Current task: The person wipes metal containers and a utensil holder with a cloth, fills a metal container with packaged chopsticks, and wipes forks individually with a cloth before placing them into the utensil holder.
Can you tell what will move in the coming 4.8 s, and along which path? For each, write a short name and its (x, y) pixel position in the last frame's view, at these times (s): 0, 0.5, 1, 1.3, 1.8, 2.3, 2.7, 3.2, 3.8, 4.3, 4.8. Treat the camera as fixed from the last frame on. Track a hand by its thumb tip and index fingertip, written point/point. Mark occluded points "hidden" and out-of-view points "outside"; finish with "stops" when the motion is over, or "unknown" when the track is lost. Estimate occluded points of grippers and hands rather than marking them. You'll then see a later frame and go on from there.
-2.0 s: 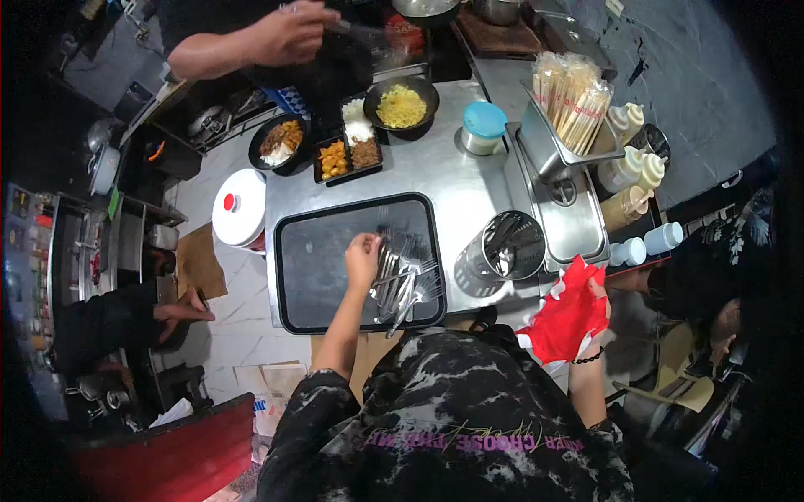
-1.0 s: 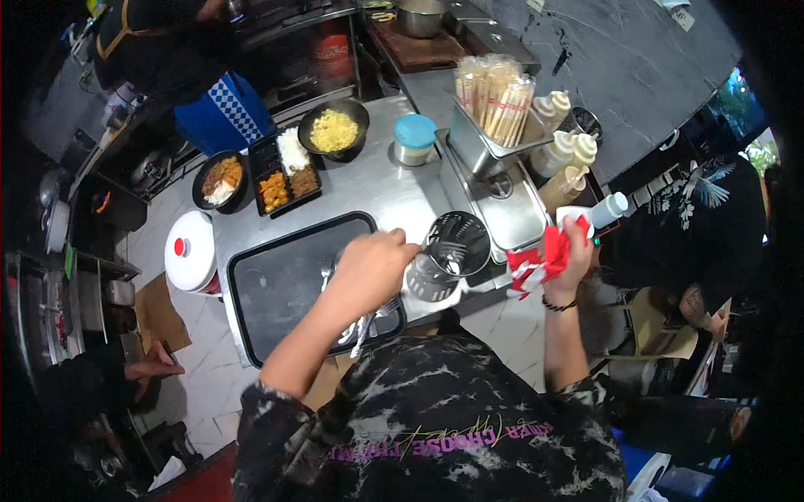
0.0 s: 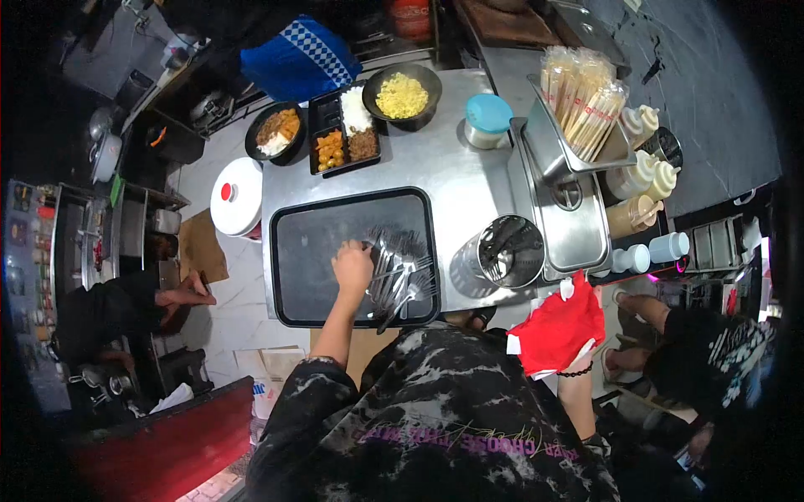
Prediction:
red and white cloth: (558, 326) (512, 338) (493, 342) (493, 313) (490, 228) (577, 274) (594, 266) (628, 287) (595, 296) (516, 299) (465, 293)
small bunch of metal forks: hidden hidden (377, 249) (357, 229) (437, 242) (557, 263) (560, 280) hidden hidden hidden hidden
small bunch of metal forks: hidden hidden hidden hidden hidden hidden hidden hidden hidden (386, 256) (365, 250)
left hand: (368, 252)/(360, 247) (376, 253)/(368, 249) (374, 257)/(373, 260) (360, 249)/(368, 246) (466, 295)/(466, 284) (552, 285)/(554, 282) (542, 303)/(537, 304) (508, 257)/(507, 256) (381, 263)/(366, 255) (382, 267)/(373, 264) (366, 261)/(368, 257)
right hand: (601, 289)/(584, 282) (563, 293)/(533, 281) (543, 299)/(508, 295) (561, 286)/(520, 261) (472, 237)/(490, 240) (611, 265)/(590, 243) (630, 245)/(612, 244) (664, 274)/(652, 263) (630, 274)/(609, 257) (561, 261)/(525, 246) (519, 261)/(482, 242)

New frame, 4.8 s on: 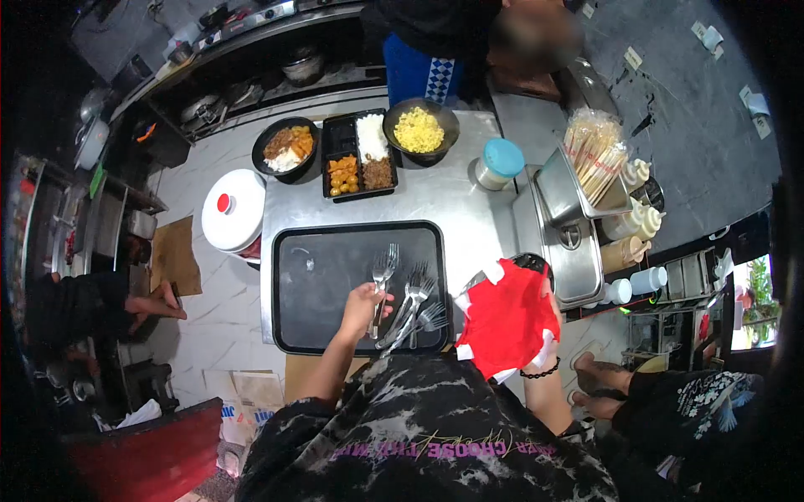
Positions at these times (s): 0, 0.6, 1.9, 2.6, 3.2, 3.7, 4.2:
red and white cloth: (507, 319) (446, 258) (644, 280) (625, 318) (542, 310) (487, 260) (507, 234)
small bunch of metal forks: (382, 279) hidden (533, 279) hidden hidden hidden hidden
small bunch of metal forks: hidden hidden hidden hidden (398, 286) (421, 279) (469, 279)
left hand: (383, 290)/(384, 286) (439, 305)/(437, 297) (523, 291)/(514, 285) (488, 247)/(480, 237) (397, 291)/(391, 290) (420, 289)/(419, 284) (459, 299)/(456, 287)
right hand: (555, 290)/(523, 274) (436, 264)/(455, 267) (657, 267)/(646, 266) (646, 305)/(634, 295) (582, 285)/(553, 259) (483, 268)/(476, 256) (521, 205)/(508, 226)

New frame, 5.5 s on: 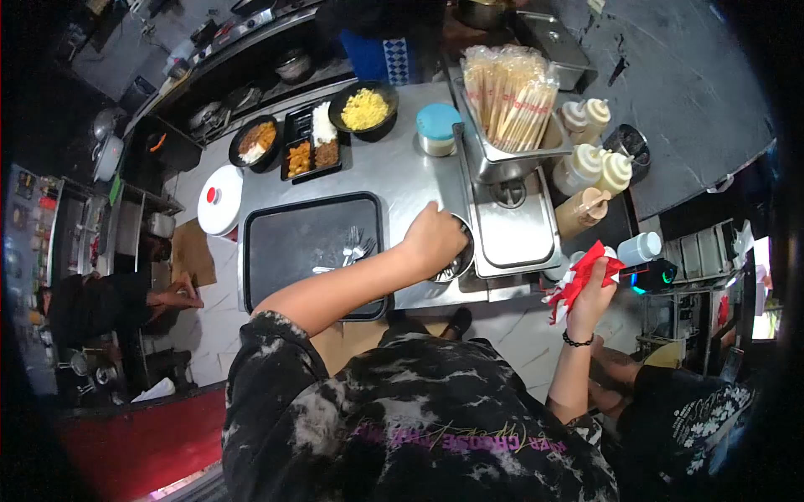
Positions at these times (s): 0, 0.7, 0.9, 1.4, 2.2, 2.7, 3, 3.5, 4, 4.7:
red and white cloth: (579, 281) (457, 293) (404, 269) (376, 222) (571, 288) (539, 257) (478, 285) (323, 248) (377, 239) (586, 283)
metal fork: hidden (345, 250) (327, 248) (364, 250) hidden hidden hidden hidden hidden hidden
small bunch of metal forks: hidden hidden hidden hidden hidden (345, 259) (335, 253) (331, 274) (363, 246) hidden
left hand: (440, 244)/(438, 241) (343, 263)/(336, 263) (326, 260)/(324, 264) (347, 283)/(352, 267) (400, 196)/(400, 168) (342, 280)/(334, 274) (326, 269)/(322, 265) (334, 289)/(335, 281) (349, 283)/(346, 266) (416, 247)/(408, 251)
right hand: (602, 255)/(591, 259) (497, 242)/(459, 232) (443, 251)/(423, 227) (360, 227)/(382, 218) (602, 265)/(584, 254) (578, 232)/(542, 206) (528, 246)/(486, 220) (326, 263)/(337, 250) (421, 192)/(383, 189) (621, 272)/(606, 256)

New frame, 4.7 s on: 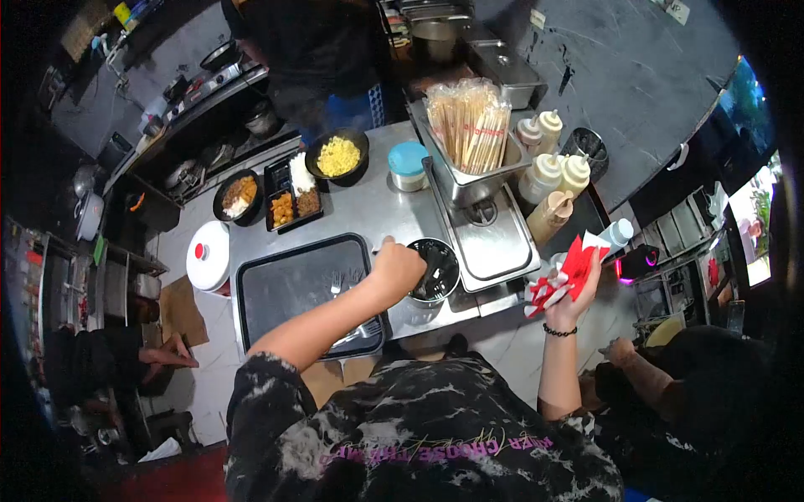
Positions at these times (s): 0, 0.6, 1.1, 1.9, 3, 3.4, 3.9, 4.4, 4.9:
red and white cloth: (565, 274) (563, 278) (555, 279) (524, 292) (450, 275) (336, 245) (523, 180) (568, 252) (470, 299)
small bunch of metal forks: (337, 286) (337, 286) (336, 287) (334, 288) (315, 261) (333, 276) (359, 258) hidden hidden
left hand: (406, 273)/(400, 277) (413, 300)/(431, 299) (428, 269)/(434, 258) (349, 309)/(327, 300) (325, 271)/(330, 272) (344, 295)/(341, 287) (351, 274)/(349, 271) (427, 284)/(420, 284) (431, 291)/(439, 286)
right hand: (595, 256)/(579, 246) (585, 260)/(572, 252) (576, 259)/(563, 253) (549, 262)/(528, 249) (469, 264)/(460, 234) (335, 247)/(349, 254) (527, 172)/(519, 172) (575, 247)/(567, 249) (471, 303)/(458, 283)

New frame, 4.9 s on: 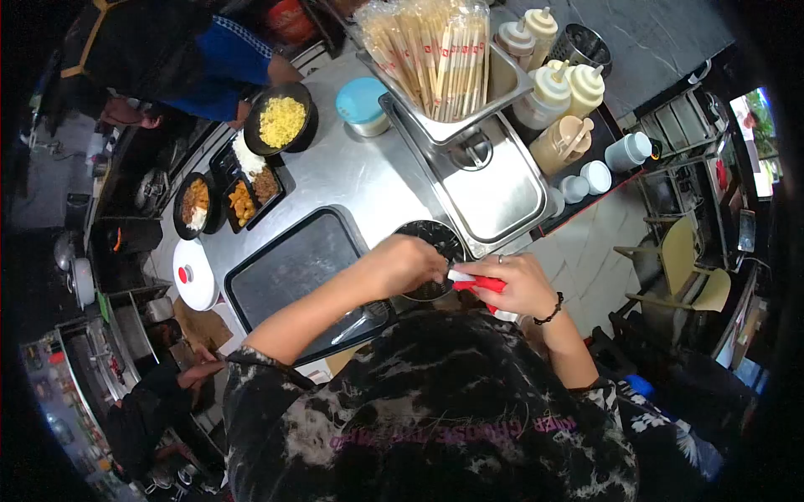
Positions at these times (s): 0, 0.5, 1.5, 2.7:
red and white cloth: (481, 285) (502, 273) (500, 289) (296, 291)
small bunch of metal forks: (352, 326) (352, 326) (325, 286) (318, 384)
left hand: (431, 281)/(440, 272) (393, 245)/(381, 218) (330, 291)/(329, 287) (328, 380)/(340, 372)
right hand: (482, 287)/(463, 268) (496, 278)/(491, 259) (515, 238)/(500, 252) (277, 236)/(278, 275)

